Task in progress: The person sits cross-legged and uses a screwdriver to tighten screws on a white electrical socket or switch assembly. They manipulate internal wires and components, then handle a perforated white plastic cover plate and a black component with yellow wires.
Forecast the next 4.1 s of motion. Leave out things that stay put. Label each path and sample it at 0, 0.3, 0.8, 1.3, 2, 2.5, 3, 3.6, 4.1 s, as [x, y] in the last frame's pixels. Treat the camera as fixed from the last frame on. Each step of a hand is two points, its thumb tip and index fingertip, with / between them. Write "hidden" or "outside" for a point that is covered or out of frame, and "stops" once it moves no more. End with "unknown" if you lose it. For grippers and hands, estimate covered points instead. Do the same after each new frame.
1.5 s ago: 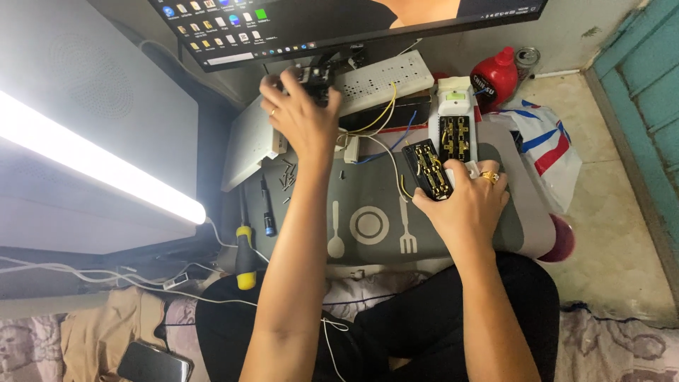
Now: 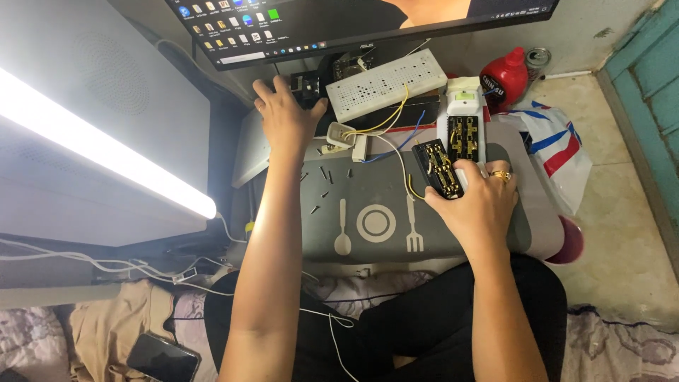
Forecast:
white perforated plastic plate: [386, 85] [386, 85] [386, 85] [386, 85] [420, 80] [395, 116] [327, 179] [293, 174] [300, 170]
black socket base with yellow wire: [437, 170] [430, 173] [420, 176] stops
white three-outlet socket cover: [471, 178] [471, 178] [471, 178] [471, 178] [471, 178] [471, 178] [471, 178] [471, 178] [442, 191]
left hand: [322, 107]/[287, 89] [323, 110]/[293, 89] [341, 108]/[298, 90] [342, 113]/[285, 79] [378, 126]/[377, 84] [379, 180]/[359, 127] [334, 197]/[321, 161] [315, 184]/[317, 164] [320, 184]/[324, 166]
right hand: [430, 191]/[459, 167] [443, 192]/[451, 185] [439, 190]/[450, 177] [443, 190]/[452, 173] [465, 185]/[457, 164] [461, 167]/[459, 149] [360, 208]/[363, 180] [406, 210]/[415, 171] [459, 217]/[484, 169]

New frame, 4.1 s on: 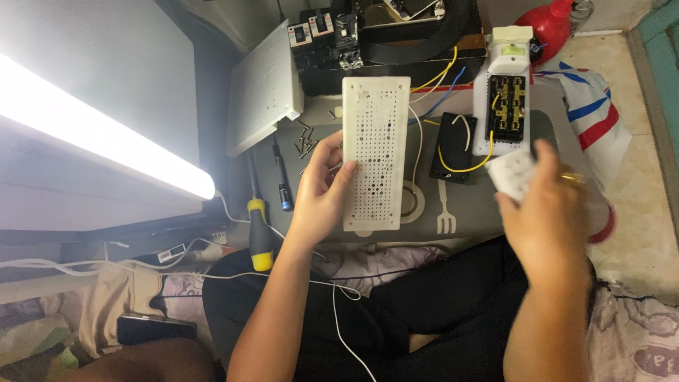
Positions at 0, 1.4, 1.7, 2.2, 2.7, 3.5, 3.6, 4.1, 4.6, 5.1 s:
white perforated plastic plate: [375, 154] [379, 151] [375, 162] [405, 170] [405, 171] [478, 133] [486, 127] [513, 121] [502, 126] [488, 132]
black socket base with yellow wire: [454, 147] [454, 147] [456, 145] [411, 171] [378, 183] [370, 183] [373, 186] [386, 191] [381, 189] [372, 180]
white three-outlet socket cover: [515, 175] [546, 180] stops
left hand: [354, 161]/[353, 136] [356, 161]/[351, 124] [358, 167]/[353, 123] [403, 202]/[396, 167] [382, 199]/[387, 168] [378, 197]/[374, 181] [387, 196]/[385, 187] [401, 201]/[395, 199] [394, 194]/[388, 194] [386, 183]/[384, 180]
right hand: [502, 198]/[541, 144] [422, 174]/[461, 143] [454, 170]/[463, 143] [439, 210]/[426, 171] [442, 177]/[452, 146] [456, 170]/[495, 120] [464, 168]/[506, 123] [465, 164]/[527, 123] [459, 170]/[515, 128] [451, 177]/[485, 134]

